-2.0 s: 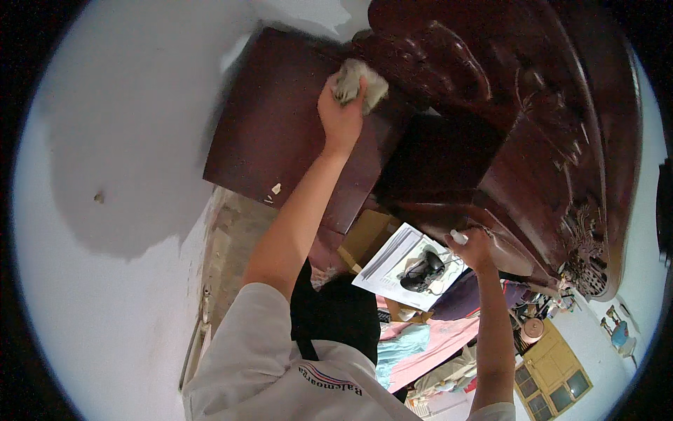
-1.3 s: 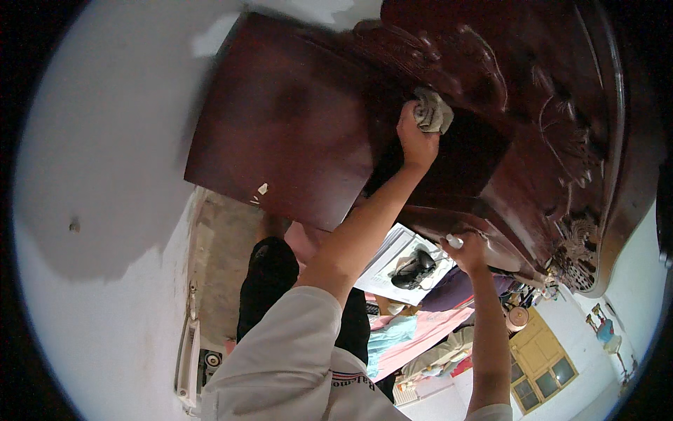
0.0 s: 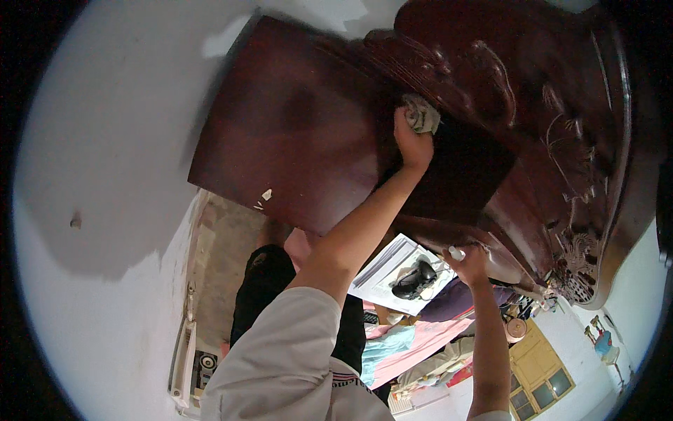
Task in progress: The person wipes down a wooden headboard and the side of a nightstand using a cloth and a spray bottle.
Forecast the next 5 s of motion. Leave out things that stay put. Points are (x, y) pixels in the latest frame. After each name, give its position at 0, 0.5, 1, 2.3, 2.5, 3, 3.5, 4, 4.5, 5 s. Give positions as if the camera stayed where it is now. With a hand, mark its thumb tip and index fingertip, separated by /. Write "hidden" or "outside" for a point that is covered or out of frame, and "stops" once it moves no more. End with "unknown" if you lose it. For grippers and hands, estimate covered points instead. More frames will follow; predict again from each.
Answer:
beige cleaning cloth: (422, 114) (406, 100) (321, 56) (418, 120) (420, 122) (359, 171) (301, 199) (286, 208) stops
small clear spray bottle: (457, 254) (458, 252) (459, 254) (456, 253) (456, 254) (457, 249) (416, 247) (377, 203) (401, 164) (413, 156)
left hand: (426, 120)/(414, 106) (405, 110)/(392, 92) (323, 56)/(309, 49) (421, 123)/(410, 112) (426, 127)/(415, 113) (362, 169)/(354, 159) (304, 196)/(299, 186) (289, 207)/(282, 193) (284, 211)/(272, 186) (284, 204)/(276, 190)
right hand: (444, 253)/(454, 246) (445, 252)/(452, 243) (447, 254)/(453, 246) (443, 252)/(451, 245) (443, 253)/(451, 246) (445, 248)/(454, 246) (402, 228)/(404, 237) (356, 198)/(372, 193) (425, 163)/(403, 151) (443, 160)/(420, 146)

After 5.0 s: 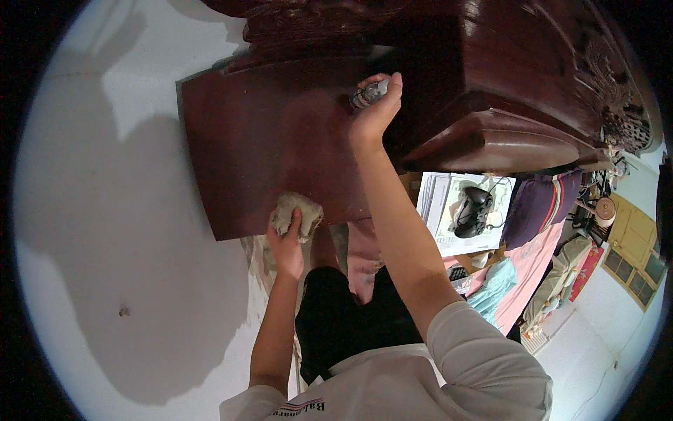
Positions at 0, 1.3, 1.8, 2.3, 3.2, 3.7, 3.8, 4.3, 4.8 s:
beige cleaning cloth: (297, 216) (306, 214) (315, 208) (382, 124) (423, 105) (420, 92) (404, 97) (382, 92) (424, 70)
small clear spray bottle: (370, 94) (359, 138) (376, 167) (501, 189) (503, 172) stops
left hand: (296, 212)/(286, 205) (304, 211)/(295, 203) (312, 203)/(304, 196) (381, 142)/(374, 128) (429, 127)/(415, 95) (419, 118)/(416, 83) (404, 120)/(398, 91) (384, 100)/(372, 89) (429, 91)/(417, 62)
right hand: (400, 77)/(370, 81) (379, 108)/(355, 127) (364, 150)/(366, 172) (491, 196)/(494, 187) (499, 182)/(494, 171) (497, 180)/(494, 166) stops

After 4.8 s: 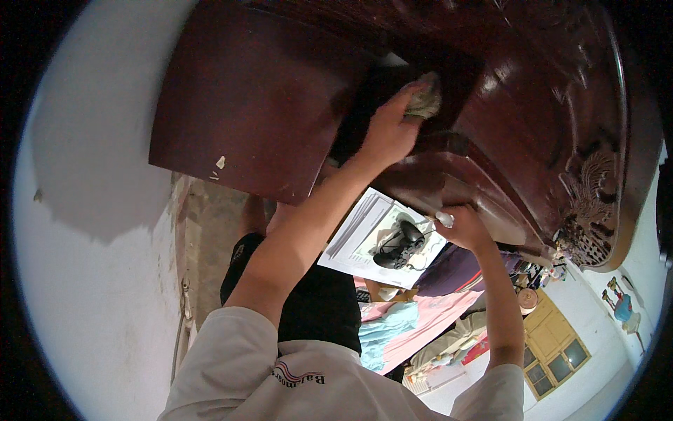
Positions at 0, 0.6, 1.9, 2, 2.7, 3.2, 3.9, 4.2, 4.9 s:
beige cleaning cloth: (424, 97) (422, 83) (471, 79) (476, 80) (410, 76) (394, 71) (367, 126) (354, 140) (391, 78)
left hand: (417, 117)/(422, 87) (418, 101)/(421, 74) (461, 90)/(469, 68) (465, 93)/(475, 69) (404, 86)/(408, 66) (393, 79)/(392, 64) (362, 138)/(364, 119) (349, 155)/(347, 137) (396, 85)/(385, 79)

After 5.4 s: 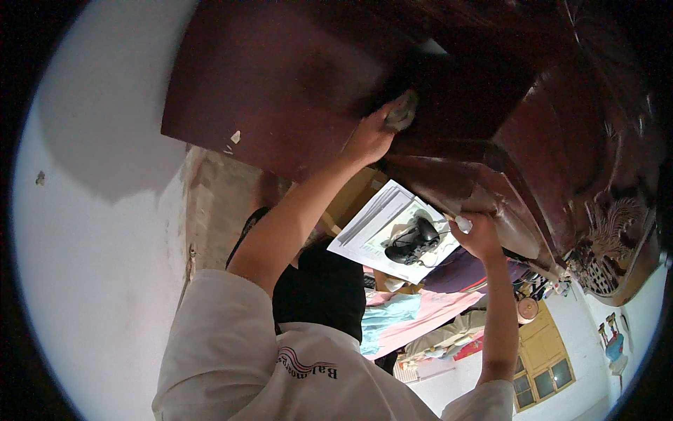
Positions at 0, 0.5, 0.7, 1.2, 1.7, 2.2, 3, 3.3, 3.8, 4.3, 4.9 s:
beige cleaning cloth: (402, 111) (370, 151) (390, 151) (480, 159) (387, 138) (356, 138) (353, 159) (328, 192) (390, 226) (377, 241) (348, 225)
small clear spray bottle: (464, 224) (462, 221) (460, 220) (458, 217) (455, 217) (447, 209) (517, 244) (543, 285) (538, 313) (532, 231) (542, 233)
left hand: (394, 124)/(400, 98) (365, 169)/(369, 143) (385, 170)/(390, 140) (452, 177)/(479, 138) (386, 152)/(383, 127) (356, 147)/(353, 128) (341, 186)/(339, 144) (319, 215)/(312, 174) (376, 250)/(382, 209) (366, 261)/(368, 219) (339, 251)/(340, 211)
right hand: (451, 224)/(456, 215) (450, 221)/(456, 217) (450, 220)/(455, 214) (448, 218)/(452, 210) (444, 220)/(450, 209) (444, 218)/(446, 211) (553, 221)/(512, 241) (577, 269)/(554, 271) (563, 304)/(545, 303) (563, 213)/(536, 219) (561, 227)/(541, 228)

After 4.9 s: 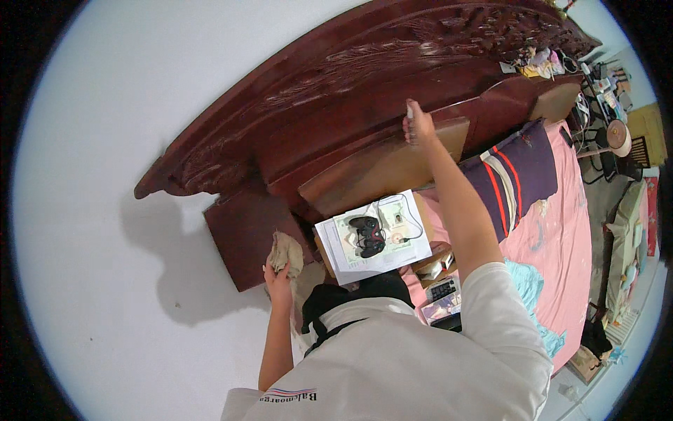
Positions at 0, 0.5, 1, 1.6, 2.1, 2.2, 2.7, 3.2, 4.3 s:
beige cleaning cloth: (285, 255) (280, 232) (296, 147) (379, 111) (432, 94) (435, 93) (452, 87) (472, 78) (445, 89)
small clear spray bottle: (411, 122) (428, 147) (408, 163) (402, 164) stops
left hand: (290, 267)/(278, 252) (282, 248)/(272, 226) (278, 157)/(300, 143) (362, 115)/(386, 113) (417, 94)/(437, 96) (421, 92)/(441, 94) (443, 85)/(457, 88) (462, 72)/(479, 75) (426, 87)/(448, 90)
right hand: (408, 100)/(407, 123) (407, 135)/(422, 150) (404, 171)/(417, 166) (402, 170)/(413, 168) (403, 168)/(410, 166) (404, 168)/(410, 166) (406, 170)/(409, 166) (406, 170)/(406, 166) (402, 166)/(411, 165)

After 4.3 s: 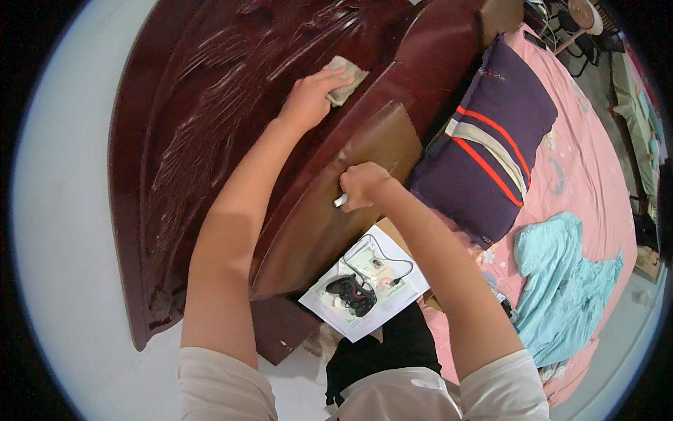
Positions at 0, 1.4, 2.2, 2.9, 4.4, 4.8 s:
beige cleaning cloth: (344, 80) (253, 205) (375, 41) (325, 77) (278, 137) (303, 110)
small clear spray bottle: (343, 200) (326, 212) (333, 209) (338, 208) (329, 210) (334, 207)
left hand: (318, 95)/(348, 80) (243, 220)/(262, 204) (371, 49)/(390, 36) (326, 84)/(333, 72) (272, 151)/(281, 127) (300, 124)/(310, 101)
right hand: (346, 208)/(360, 197) (339, 216)/(339, 196) (320, 215)/(313, 201) (335, 217)/(339, 190) (333, 220)/(343, 196) (335, 218)/(348, 193)

